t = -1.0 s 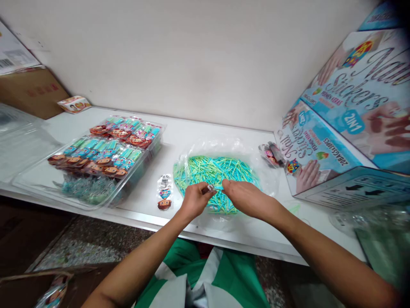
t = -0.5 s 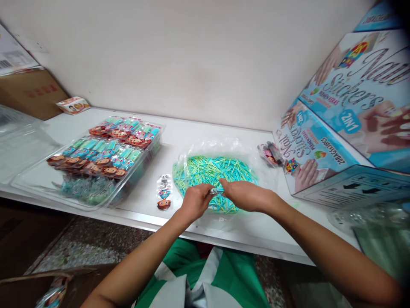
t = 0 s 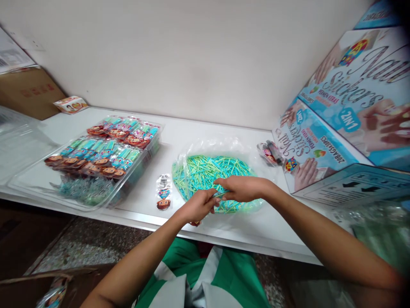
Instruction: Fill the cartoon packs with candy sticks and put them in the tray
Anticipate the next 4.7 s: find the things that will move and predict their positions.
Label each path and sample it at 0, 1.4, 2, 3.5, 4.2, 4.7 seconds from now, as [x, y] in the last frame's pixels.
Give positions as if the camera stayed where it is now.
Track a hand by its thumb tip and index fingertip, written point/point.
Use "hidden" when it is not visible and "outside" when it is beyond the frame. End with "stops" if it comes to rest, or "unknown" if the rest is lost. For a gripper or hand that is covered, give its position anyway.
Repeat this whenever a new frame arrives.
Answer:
cartoon candy pack: [200, 216] [203, 219] [203, 217] [206, 222] [210, 216] [217, 227]
left hand: [220, 200]/[217, 205] [219, 194]/[220, 201] [219, 202]/[218, 204] [220, 204]/[220, 205] [211, 196]/[213, 196] [226, 209]/[228, 209]
right hand: [224, 200]/[215, 188] [217, 176]/[223, 180] [226, 167]/[226, 172] [240, 170]/[238, 170] [237, 179]/[237, 182] [222, 182]/[213, 192]

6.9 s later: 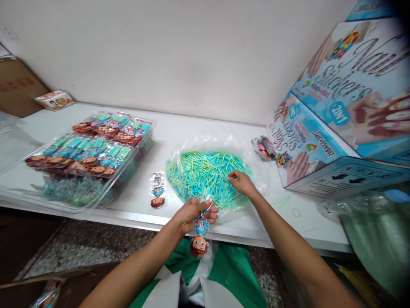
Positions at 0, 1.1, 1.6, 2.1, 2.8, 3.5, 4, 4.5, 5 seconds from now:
few blue-green candy sticks: hidden [213, 184] [216, 182] [212, 187] [208, 190] hidden hidden hidden hidden
right hand: [227, 178]/[228, 176] [216, 175]/[215, 170] [221, 172]/[221, 169] [216, 177]/[215, 173] [213, 185]/[211, 186] [213, 189]/[211, 191] [215, 191]/[214, 195] [213, 193]/[212, 193] [212, 192]/[210, 193]

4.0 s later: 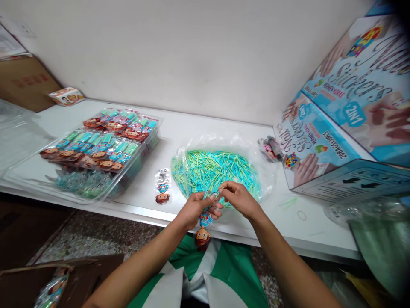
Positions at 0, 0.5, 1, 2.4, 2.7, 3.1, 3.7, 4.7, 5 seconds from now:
cartoon candy pack: [206, 222] [206, 224] [207, 224] [201, 221] [200, 221] [204, 218] [204, 219] [192, 204] [107, 196]
left hand: [216, 196]/[220, 199] [217, 198]/[220, 203] [219, 199]/[221, 205] [213, 196]/[214, 199] [212, 196]/[214, 199] [217, 195]/[218, 198] [218, 197]/[218, 200] [198, 202]/[203, 196] [113, 195]/[126, 183]
right hand: [220, 189]/[218, 193] [218, 191]/[217, 191] [217, 190]/[215, 191] [230, 189]/[228, 189] [227, 189]/[220, 181] [231, 171]/[232, 165] [221, 177]/[222, 172] [205, 193]/[199, 180] [190, 191]/[188, 175]

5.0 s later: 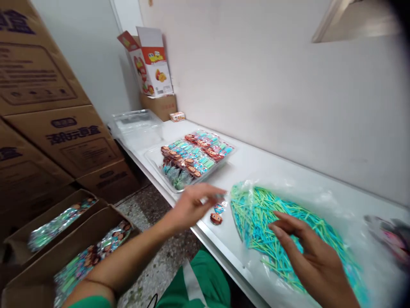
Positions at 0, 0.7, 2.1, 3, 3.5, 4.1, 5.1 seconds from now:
cartoon candy pack: [215, 198] [168, 157] hidden hidden hidden hidden hidden
cartoon candy pack: [219, 210] [219, 210] hidden [242, 220] [263, 247] [259, 244] [297, 209]
left hand: [221, 201]/[228, 195] [169, 160]/[164, 164] unknown
right hand: [276, 233]/[274, 215] [281, 237]/[277, 227] [323, 267]/[311, 258] [281, 219]/[276, 219] [330, 255]/[340, 262] [320, 231]/[319, 239] [333, 220]/[317, 221]

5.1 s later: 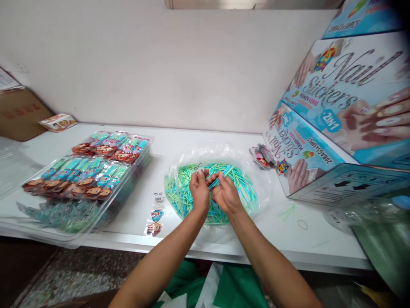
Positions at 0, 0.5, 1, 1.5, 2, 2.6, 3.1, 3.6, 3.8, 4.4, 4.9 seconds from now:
cartoon candy pack: [205, 175] [195, 177] [195, 187] [195, 199] [202, 212] [197, 236] [200, 236] [200, 238] [200, 239] [201, 242] [201, 242]
bunch of blue-green candy sticks: [221, 177] [206, 194] [209, 186] [207, 195] [209, 207] [204, 203] [206, 202] hidden hidden hidden hidden
right hand: [221, 172]/[215, 178] [209, 199]/[210, 201] [213, 191]/[217, 193] [212, 201]/[217, 202] [215, 212]/[205, 202] [208, 196]/[206, 199] [212, 204]/[210, 202] [212, 205]/[211, 203] [211, 204]/[208, 199] [212, 206]/[211, 208] [209, 205]/[208, 205]

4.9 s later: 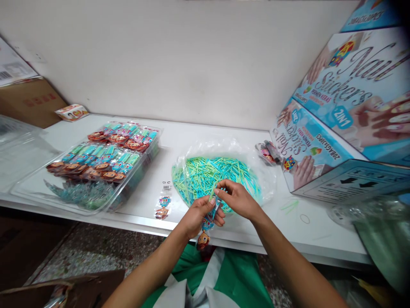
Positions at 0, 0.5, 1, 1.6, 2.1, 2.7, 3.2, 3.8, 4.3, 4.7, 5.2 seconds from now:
cartoon candy pack: [208, 222] [208, 223] [203, 215] [194, 202] [54, 180] [60, 179] hidden hidden hidden hidden hidden
cartoon candy pack: [164, 202] [164, 202] [164, 202] [164, 202] [164, 202] [164, 202] [164, 202] [164, 202] [168, 203] [197, 216] [200, 217]
left hand: [217, 199]/[219, 205] [216, 199]/[218, 205] [209, 194]/[214, 201] [202, 210]/[204, 196] [42, 182]/[44, 167] [63, 179]/[59, 183] unknown
right hand: [217, 191]/[215, 191] [220, 193]/[216, 191] [214, 193]/[212, 185] [208, 197]/[201, 181] [204, 192]/[200, 178] [204, 199]/[200, 192] [207, 201]/[202, 196] [205, 202]/[199, 197] [206, 201]/[205, 191] [213, 200]/[213, 207] [228, 197]/[237, 201]

